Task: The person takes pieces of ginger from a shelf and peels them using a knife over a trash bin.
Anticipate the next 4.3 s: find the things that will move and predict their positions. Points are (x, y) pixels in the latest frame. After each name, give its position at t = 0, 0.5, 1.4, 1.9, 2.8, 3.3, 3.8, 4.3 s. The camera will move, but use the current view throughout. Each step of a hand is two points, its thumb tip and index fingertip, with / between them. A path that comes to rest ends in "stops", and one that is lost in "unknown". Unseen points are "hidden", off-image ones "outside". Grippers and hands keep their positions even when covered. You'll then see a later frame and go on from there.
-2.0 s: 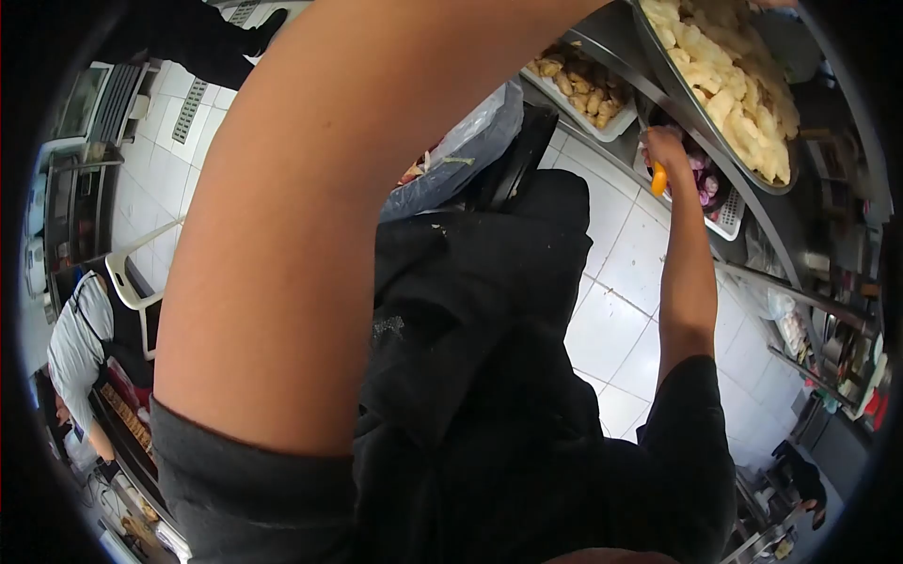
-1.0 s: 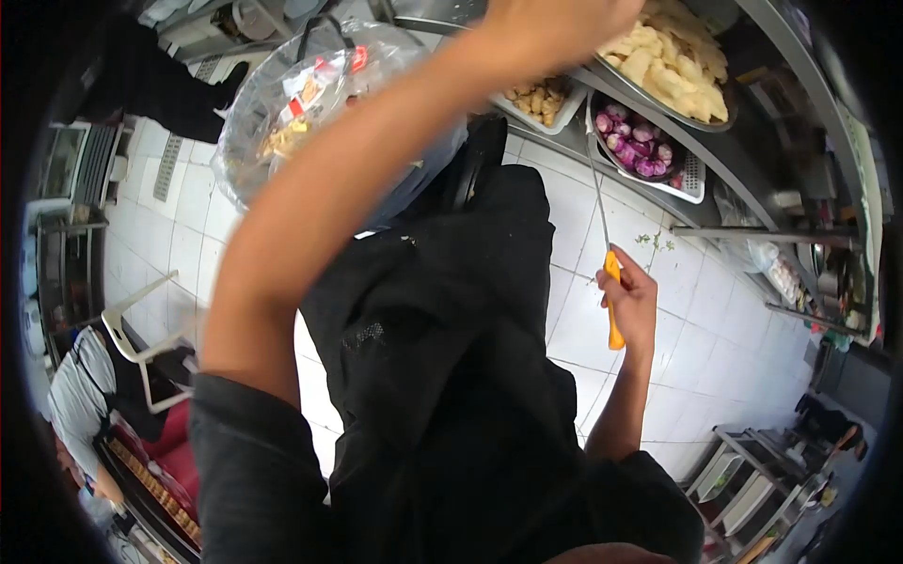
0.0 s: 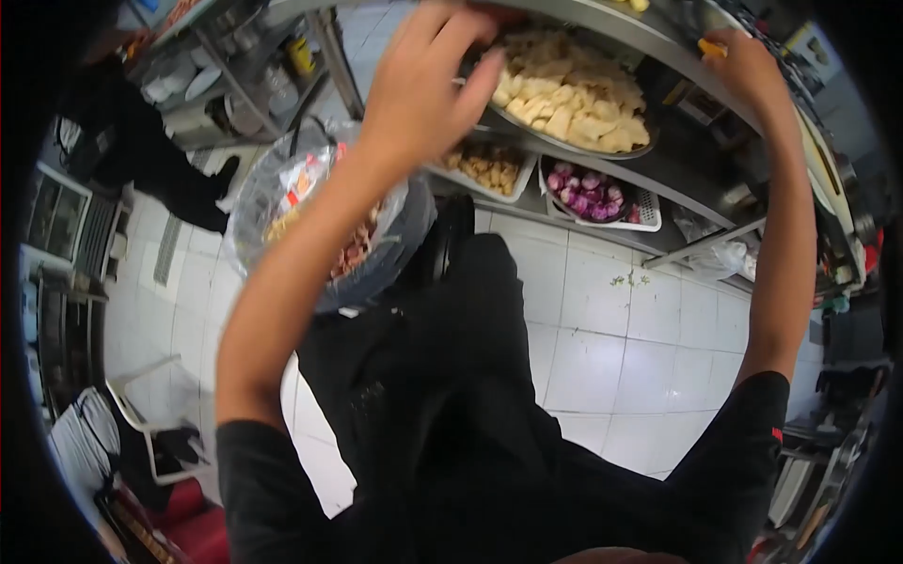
large knife with orange handle: (700, 37) (672, 21) (672, 21) (672, 21) (680, 24) (684, 26) (773, 132) (353, 225)
piece of ginger: hidden hidden hidden (499, 194) (348, 211) (323, 229) (302, 246) (298, 255)

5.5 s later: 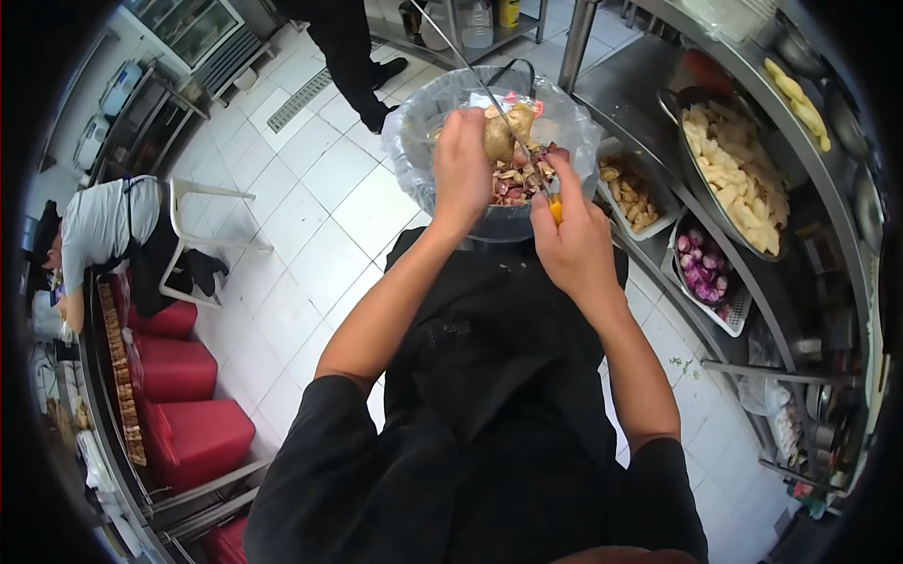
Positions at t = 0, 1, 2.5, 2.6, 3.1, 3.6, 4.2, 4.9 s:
large knife with orange handle: (511, 130) (499, 158) (517, 136) (518, 126) (522, 120) (464, 155) (450, 173) (447, 170)
piece of ginger: (502, 135) (478, 144) (508, 176) (502, 167) (455, 163) (456, 166) (463, 156) (465, 157)
left hand: (479, 113)/(486, 128) (463, 134)/(486, 126) (512, 181)/(504, 163) (507, 178)/(497, 154) (446, 153)/(455, 139) (432, 145)/(459, 139) (438, 139)/(481, 135) (453, 144)/(482, 135)
right hand: (540, 198)/(553, 159) (531, 210)/(543, 173) (526, 149)/(531, 136) (529, 139)/(520, 139) (538, 123)/(526, 152) (499, 199)/(519, 156) (489, 213)/(503, 169) (483, 205)/(498, 157)

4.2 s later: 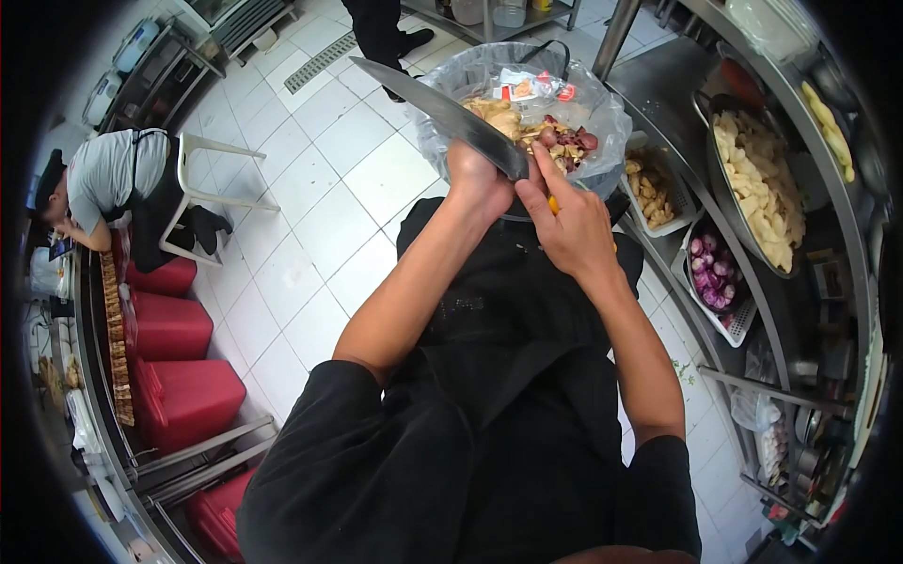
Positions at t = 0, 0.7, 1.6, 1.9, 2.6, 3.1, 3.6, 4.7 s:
large knife with orange handle: (483, 141) (480, 138) (461, 125) (459, 127) (488, 99) (483, 108) (477, 127) (517, 97)
piece of ginger: (497, 127) (498, 128) (486, 130) (484, 130) (489, 139) (481, 136) (488, 137) (488, 143)
left hand: (474, 106)/(517, 107) (489, 113)/(518, 108) (468, 119)/(498, 112) (464, 117)/(490, 111) (465, 124)/(484, 125) (461, 115)/(490, 119) (464, 112)/(489, 111) (466, 120)/(498, 126)
right hand: (521, 187)/(537, 144) (515, 178)/(533, 132) (499, 162)/(513, 129) (493, 166)/(513, 131) (506, 120)/(519, 118) (519, 145)/(524, 127) (513, 165)/(524, 136) (538, 131)/(549, 112)

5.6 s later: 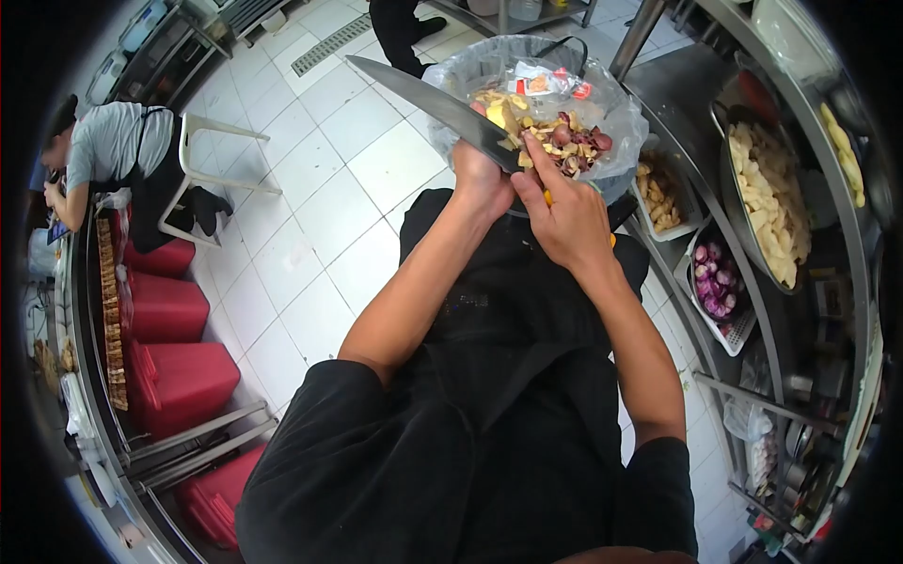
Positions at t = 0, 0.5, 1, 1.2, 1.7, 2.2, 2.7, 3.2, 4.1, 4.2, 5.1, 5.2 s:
large knife with orange handle: (477, 131) (481, 119) (479, 120) (479, 121) (500, 100) (482, 119) (491, 111) (530, 95) (482, 100) (475, 105) (530, 103) (537, 105)
piece of ginger: (497, 124) (502, 119) (503, 119) (503, 119) (509, 139) (507, 122) (507, 136) (497, 131) (497, 135) (498, 137) (506, 127) (507, 122)
left hand: (471, 102)/(511, 105) (482, 108)/(518, 105) (480, 109)/(512, 107) (479, 107)/(512, 106) (484, 117)/(509, 112) (479, 110)/(505, 104) (484, 119)/(507, 118) (474, 112)/(507, 109) (496, 118)/(519, 111) (497, 115)/(521, 108) (495, 130)/(507, 108) (500, 126)/(510, 103)
right hand: (519, 178)/(529, 137) (519, 164)/(531, 127) (517, 169)/(531, 129) (516, 169)/(531, 130) (527, 144)/(528, 138) (519, 162)/(526, 138) (522, 146)/(532, 124) (552, 119)/(543, 127) (522, 153)/(541, 126) (518, 157)/(540, 129) (553, 145)/(563, 139) (563, 141)/(562, 140)

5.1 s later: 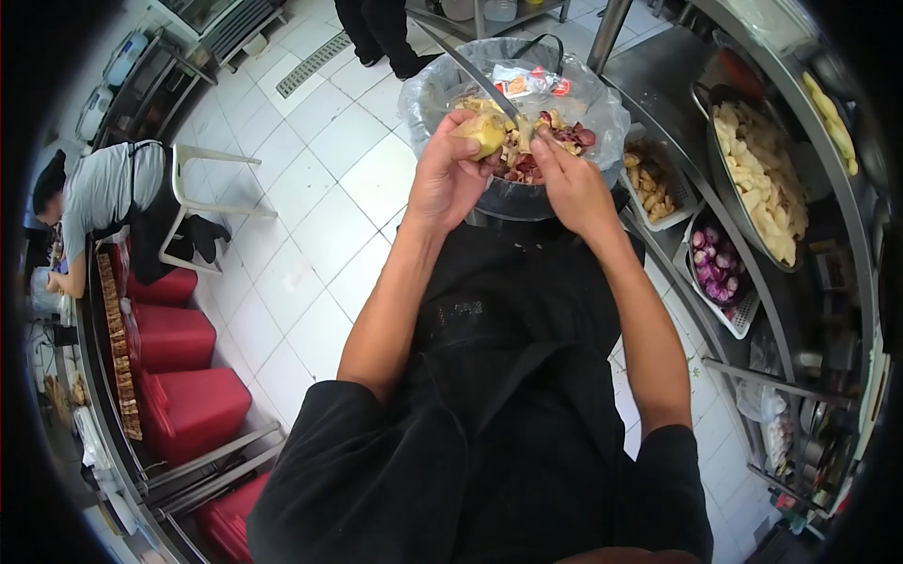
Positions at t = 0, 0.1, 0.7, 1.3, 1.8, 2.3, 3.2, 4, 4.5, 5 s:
large knife with orange handle: (505, 107) (512, 109) (461, 128) (534, 104) (540, 112) (470, 123) (453, 141) (452, 141) (453, 141) (460, 120)
left hand: (469, 140)/(480, 116) (474, 136)/(483, 110) (469, 123)/(494, 109) (480, 135)/(491, 106) (486, 136)/(485, 109) (442, 108)/(478, 99) (438, 107)/(489, 105) (443, 107)/(497, 105) (443, 109)/(490, 106) (458, 105)/(499, 105)
right hand: (531, 147)/(543, 140) (541, 143)/(542, 141) (494, 164)/(522, 160) (555, 127)/(543, 146) (561, 116)/(538, 164) (508, 165)/(524, 122) (487, 181)/(505, 126) (487, 182)/(505, 129) (480, 179)/(499, 130) (495, 160)/(511, 121)

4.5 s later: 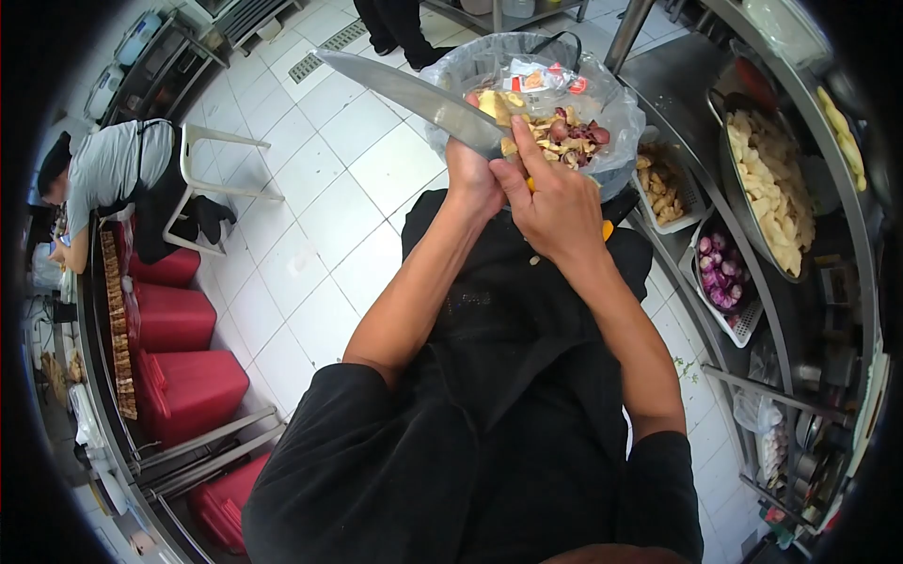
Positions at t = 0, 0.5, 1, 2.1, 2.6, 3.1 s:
large knife with orange handle: (471, 128) (479, 108) (479, 110) (484, 110) (488, 99) (547, 94)
piece of ginger: (494, 114) (499, 110) (500, 107) (503, 118) (502, 136) (528, 134)
left hand: (463, 96)/(509, 97) (478, 94)/(518, 96) (473, 91)/(516, 91) (475, 98)/(504, 96) (483, 112)/(510, 111) (540, 137)/(533, 96)
right hand: (497, 167)/(518, 120) (513, 149)/(529, 113) (516, 153)/(528, 116) (517, 149)/(528, 121) (524, 142)/(532, 117) (561, 122)/(597, 101)

